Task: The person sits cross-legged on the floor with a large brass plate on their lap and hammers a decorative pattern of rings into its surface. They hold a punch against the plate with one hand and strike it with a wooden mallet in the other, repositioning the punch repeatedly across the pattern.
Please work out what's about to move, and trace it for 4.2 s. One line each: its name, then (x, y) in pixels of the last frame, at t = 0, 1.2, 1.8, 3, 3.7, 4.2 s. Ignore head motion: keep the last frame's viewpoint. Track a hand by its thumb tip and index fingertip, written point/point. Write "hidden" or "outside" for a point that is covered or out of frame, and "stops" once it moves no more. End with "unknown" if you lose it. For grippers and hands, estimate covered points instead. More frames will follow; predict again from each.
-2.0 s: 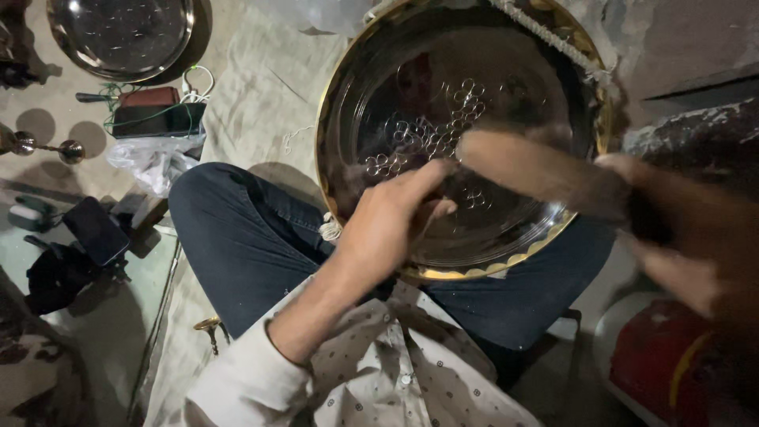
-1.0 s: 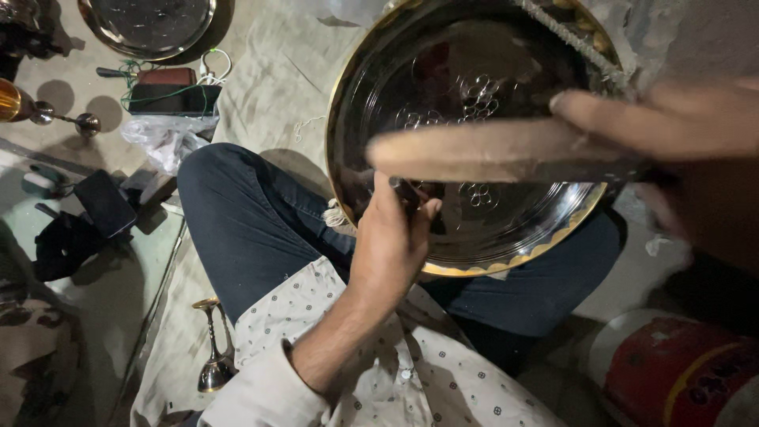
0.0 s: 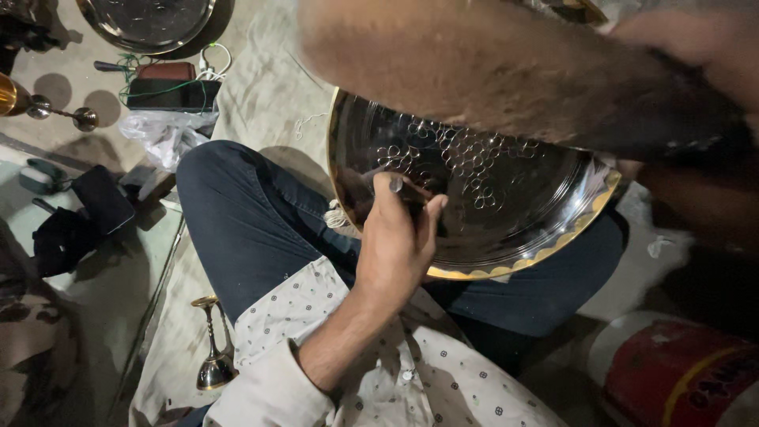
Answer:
wooden mallet: (522, 77) (595, 98) (636, 140) (658, 331) (601, 376) (573, 352)
metal punch: (406, 192) (454, 178) (457, 186) (490, 224) (502, 271) (504, 244)
left hand: (439, 201)/(408, 190) (462, 211)/(457, 183) (466, 217)/(465, 189) (483, 251)/(522, 217) (483, 261)/(500, 276) (476, 253)/(526, 240)
right hand: (615, 144)/(578, 81) (641, 195)/(641, 163) (649, 218)/(648, 168) (548, 348)/(572, 344) (521, 361)/(531, 357) (518, 349)/(524, 365)

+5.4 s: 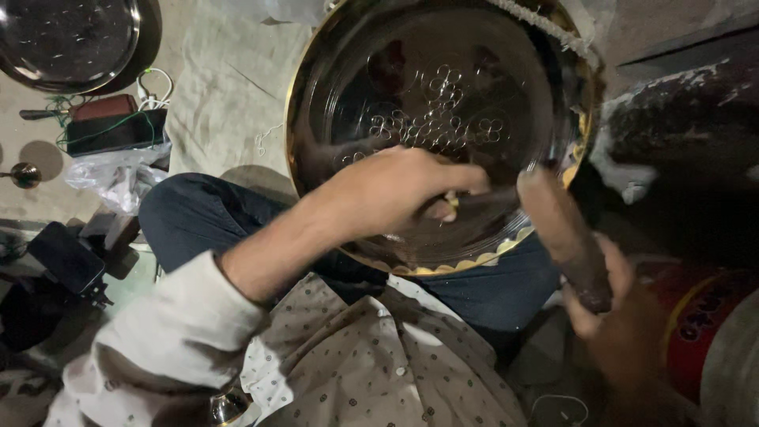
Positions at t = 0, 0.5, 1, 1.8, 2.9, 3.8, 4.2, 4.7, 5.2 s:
wooden mallet: (566, 237) (559, 186) (590, 118) (525, 130) (548, 143) (672, 191) (596, 266) (574, 342) (553, 316)
metal punch: (477, 198) (446, 172) (442, 171) (411, 189) (406, 188) (479, 191) (488, 223) (481, 264) (487, 241)
left hand: (451, 214)/(481, 187) (446, 207)/(443, 160) (446, 203)/(442, 158) (431, 205)/(409, 180) (437, 204)/(417, 181) (463, 225)/(490, 177) (462, 236)/(512, 209) (461, 254)/(497, 263) (462, 243)/(490, 241)
right hand: (563, 290)/(594, 242) (581, 246)/(603, 192) (591, 203)/(636, 162) (589, 165)/(560, 114) (630, 159)/(589, 106) (629, 257)/(667, 232) (579, 317)/(607, 289) (535, 342)/(553, 368) (497, 344)/(529, 332)

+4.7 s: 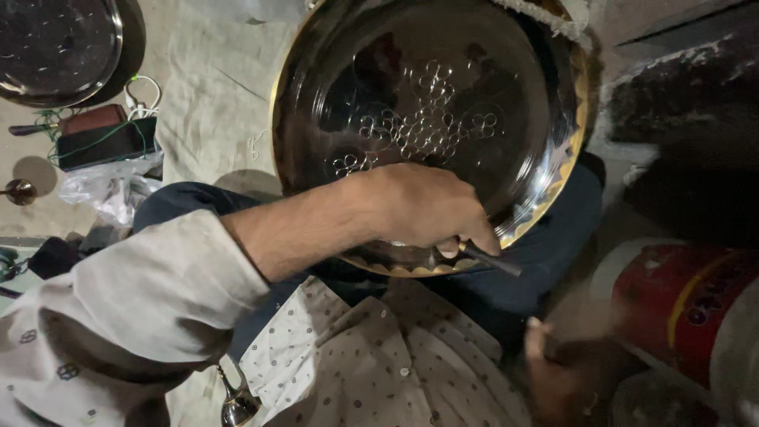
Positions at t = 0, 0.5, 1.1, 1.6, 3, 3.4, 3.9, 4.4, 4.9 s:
wooden mallet: (581, 326) (558, 303) (615, 291) (548, 270) (613, 89) (531, 134) (580, 205) (571, 203) (665, 243)
metal punch: (484, 256) (489, 233) (486, 229) (476, 213) (432, 176) (400, 185) (461, 186) (459, 184) (478, 217)
left hand: (463, 248)/(500, 255) (463, 237)/(492, 233) (465, 237)/(495, 227) (452, 231)/(489, 198) (432, 208)/(427, 176) (421, 205)/(399, 188) (450, 217)/(465, 171) (452, 215)/(465, 171) (453, 236)/(501, 202)
right hand: (542, 328)/(561, 354) (504, 333)/(535, 319) (520, 311)/(534, 318) (516, 318)/(559, 282) (611, 202)/(632, 197) (595, 184)/(603, 150) (603, 267)/(613, 205) (597, 272)/(602, 208) (579, 295)/(633, 265)

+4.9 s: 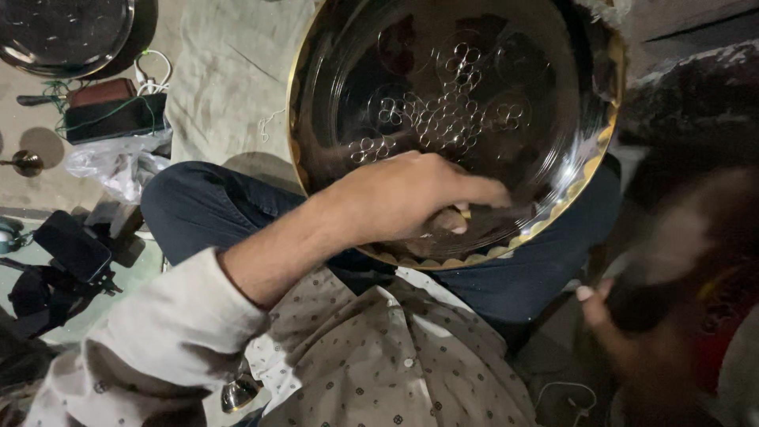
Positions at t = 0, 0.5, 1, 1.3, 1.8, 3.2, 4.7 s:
wooden mallet: (676, 249) (639, 304) (603, 264) (609, 181) (580, 168) (541, 62) (595, 180)
metal punch: (489, 212) (495, 233) (489, 182) (389, 171) (393, 152) (402, 151) (469, 172)
left hand: (462, 230)/(513, 199) (469, 242)/(518, 226) (479, 209)/(515, 159) (416, 204)/(384, 152) (424, 168)/(386, 133) (427, 168)/(401, 136) (456, 196)/(485, 155)
right hand: (584, 297)/(641, 270) (548, 311)/(569, 314) (529, 295)/(580, 283) (521, 238)/(564, 209) (567, 237)/(595, 201) (599, 124)/(594, 79) (598, 236)/(622, 186)

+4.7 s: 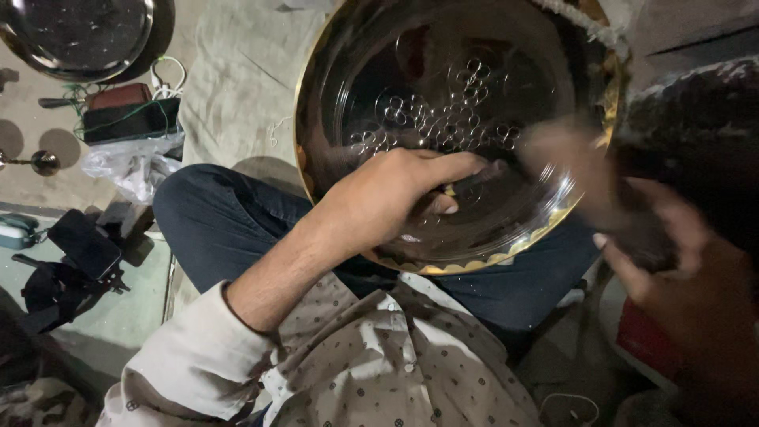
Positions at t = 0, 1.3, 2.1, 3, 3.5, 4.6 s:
wooden mallet: (599, 190) (547, 271) (593, 265) (571, 212) (684, 207) (547, 161)
metal punch: (472, 179) (489, 217) (494, 203) (474, 168) (475, 170) (414, 145)
left hand: (458, 203)/(488, 163) (457, 223)/(506, 213) (465, 215)/(519, 194) (457, 192)/(477, 155) (453, 195)/(473, 156) (433, 169)/(407, 127)
right hand: (601, 246)/(625, 196) (513, 304)/(560, 277) (529, 306)/(582, 294) (579, 273)/(613, 219) (592, 247)/(619, 234) (614, 208)/(595, 154)

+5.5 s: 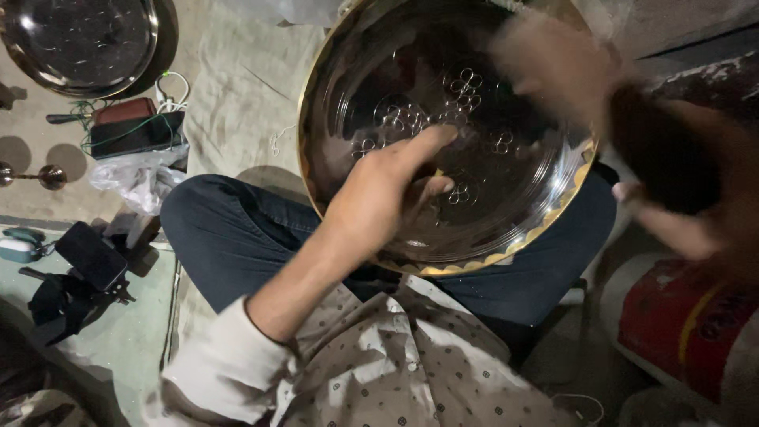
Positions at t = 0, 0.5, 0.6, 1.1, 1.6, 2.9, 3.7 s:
wooden mallet: (605, 109) (625, 234) (560, 250) (548, 280) (565, 265) (538, 138) (613, 144)
metal punch: (444, 147) (485, 193) (481, 202) (493, 218) (487, 206) (389, 163) (474, 161)
left hand: (445, 181)/(450, 133) (462, 201)/(504, 178) (458, 204)/(504, 189) (460, 224)/(510, 210) (459, 215)/(506, 190) (432, 180)/(410, 153) (459, 192)/(474, 142)
right hand: (629, 201)/(641, 171) (569, 281)/(614, 263) (547, 296)/(579, 263) (508, 330)/(557, 296) (524, 307)/(571, 281) (607, 149)/(606, 112) (622, 217)/(641, 193)

